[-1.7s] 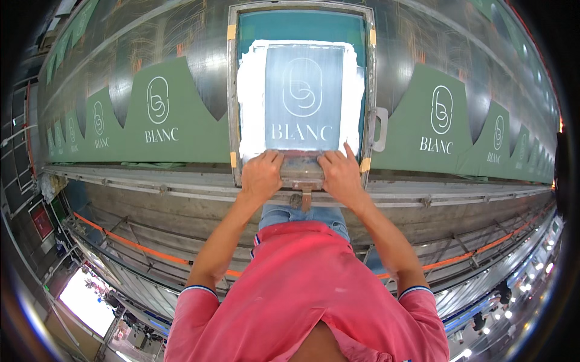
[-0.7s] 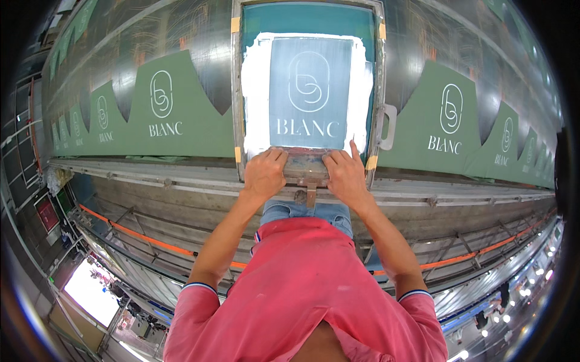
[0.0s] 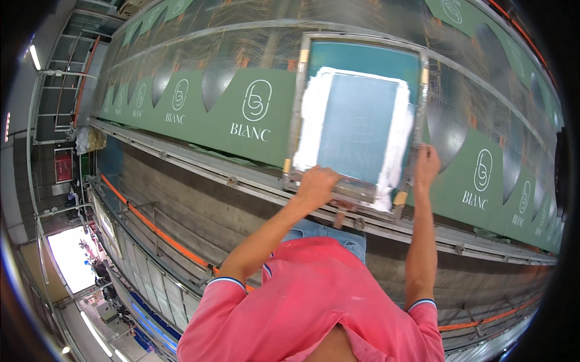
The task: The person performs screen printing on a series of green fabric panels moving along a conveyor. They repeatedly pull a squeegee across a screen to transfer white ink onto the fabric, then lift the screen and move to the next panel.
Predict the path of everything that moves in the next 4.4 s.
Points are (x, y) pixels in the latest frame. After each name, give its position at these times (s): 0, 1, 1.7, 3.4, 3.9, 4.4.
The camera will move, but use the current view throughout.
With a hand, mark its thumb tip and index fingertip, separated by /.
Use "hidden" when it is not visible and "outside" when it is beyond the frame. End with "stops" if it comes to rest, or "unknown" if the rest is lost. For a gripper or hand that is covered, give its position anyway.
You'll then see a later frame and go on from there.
metal-framed printing screen: (357, 123) (270, 107) (270, 107) (270, 107) (237, 99) (198, 99)
wooden squeegee: (343, 188) (297, 111) (277, 88) (254, 159) (220, 149) (186, 140)
left hand: (327, 189)/(337, 179) (294, 109)/(301, 112) (261, 90)/(262, 87) (237, 158)/(244, 149) (211, 146)/(216, 141) (178, 140)/(184, 135)
right hand: (423, 145)/(422, 146) (324, 124)/(325, 127) (293, 89)/(294, 90) (274, 154)/(284, 140) (289, 109)/(293, 113) (233, 107)/(237, 112)

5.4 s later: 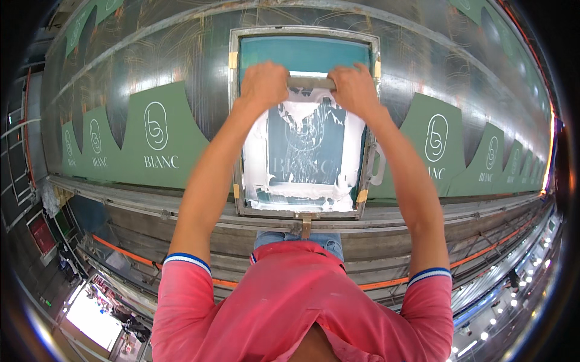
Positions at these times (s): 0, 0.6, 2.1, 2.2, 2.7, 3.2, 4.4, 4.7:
metal-framed printing screen: (303, 122) (303, 122) (217, 121) (187, 125) (171, 125) (165, 124) stops
wooden squeegee: (308, 83) (301, 158) (223, 189) (192, 189) (173, 185) (168, 106) (165, 94) (169, 177)
left hand: (279, 87)/(283, 82) (271, 158)/(280, 150) (207, 189)/(213, 180) (180, 191)/(186, 182) (166, 185)/(168, 180) (157, 113)/(161, 108) (147, 103)/(151, 99) (155, 178)/(159, 168)
right hand: (338, 87)/(333, 82) (329, 160)/(327, 155) (300, 124)/(302, 122) (259, 127)/(262, 127) (234, 123)/(241, 123) (184, 102)/(185, 99) (183, 93)/(182, 90) (183, 180)/(181, 175)

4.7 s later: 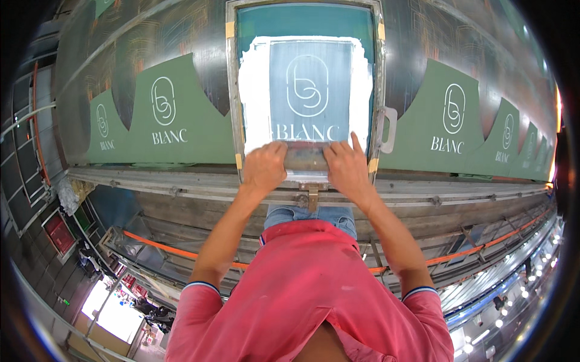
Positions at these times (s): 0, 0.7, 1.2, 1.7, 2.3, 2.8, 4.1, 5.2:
metal-framed printing screen: (306, 89) (271, 90) (191, 104) (187, 98) (187, 98) (187, 98) (184, 97) (137, 108)
wooden squeegee: (305, 157) (273, 166) (196, 161) (191, 145) (192, 90) (191, 120) (187, 157) (137, 140)
left hand: (277, 160)/(283, 146) (255, 169)/(263, 154) (180, 166)/(186, 155) (175, 148)/(183, 140) (177, 98)/(182, 90) (173, 124)/(180, 117) (176, 160)/(182, 149) (126, 141)/(131, 136)
right hand: (332, 161)/(330, 154) (362, 97)/(362, 95) (252, 100)/(256, 100) (203, 108)/(209, 100) (209, 88)/(206, 84) (208, 119)/(208, 116) (236, 95)/(243, 92) (131, 119)/(136, 116)

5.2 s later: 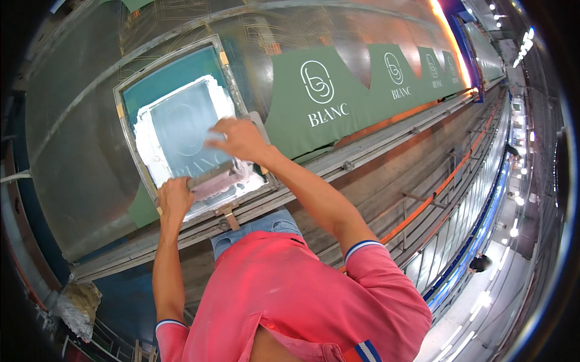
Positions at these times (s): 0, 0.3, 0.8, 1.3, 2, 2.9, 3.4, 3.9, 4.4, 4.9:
metal-framed printing screen: (191, 132) (191, 132) (191, 132) (191, 132) (191, 132) (191, 132) (188, 148) (119, 132) (53, 267) (58, 293)
wooden squeegee: (204, 181) (172, 106) (206, 184) (179, 115) (212, 196) (174, 104) (217, 230) (102, 297) (102, 339) (95, 335)
left hand: (184, 189)/(188, 180) (158, 118)/(159, 110) (192, 193)/(194, 182) (159, 129)/(161, 125) (194, 208)/(196, 194) (166, 110)/(169, 104) (217, 238)/(214, 227) (109, 315)/(92, 279) (103, 344)/(99, 333) (93, 338)/(95, 332)
right hand: (213, 136)/(216, 132) (193, 103)/(195, 102) (223, 179)/(218, 173) (203, 109)/(201, 105) (231, 195)/(228, 186) (265, 125)/(264, 120) (250, 115)/(254, 117) (181, 149)/(183, 134) (53, 252)/(51, 241) (45, 275)/(41, 270)

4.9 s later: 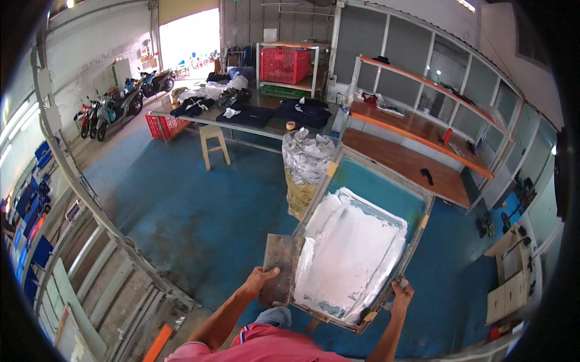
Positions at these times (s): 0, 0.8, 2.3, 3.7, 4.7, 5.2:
metal-framed printing screen: (361, 240) (438, 282) (457, 285) hidden hidden hidden
wooden squeegee: (280, 270) (405, 246) (442, 249) (489, 338) hidden hidden
left hand: (281, 268)/(282, 271) (409, 241)/(405, 250) (446, 243)/(442, 255) (495, 335)/(485, 344) unknown
right hand: (394, 283)/(402, 273) (418, 320)/(422, 323) (421, 309)/(422, 322) unknown

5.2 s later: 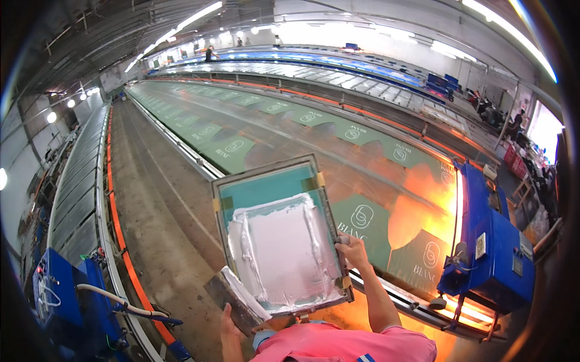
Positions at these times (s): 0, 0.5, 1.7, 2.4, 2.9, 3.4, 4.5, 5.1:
metal-framed printing screen: (281, 239) (325, 235) (314, 236) (316, 243) (321, 243) (324, 244) (321, 252) (327, 249)
wooden squeegee: (236, 300) (255, 265) (250, 275) (252, 289) (254, 293) (255, 295) (254, 301) (246, 295)
left hand: (227, 304)/(237, 297) (243, 262)/(253, 262) (241, 274)/(249, 271) (243, 291)/(251, 287) (247, 294)/(254, 289) (247, 297)/(254, 292) (243, 302)/(253, 298) (235, 294)/(246, 290)
right hand: (337, 246)/(340, 234) (368, 273)/(377, 262) (363, 265)/(370, 253) (371, 265)/(374, 252) (375, 265)/(378, 252) (378, 268)/(381, 256) (378, 275)/(385, 260) (386, 270)/(390, 268)

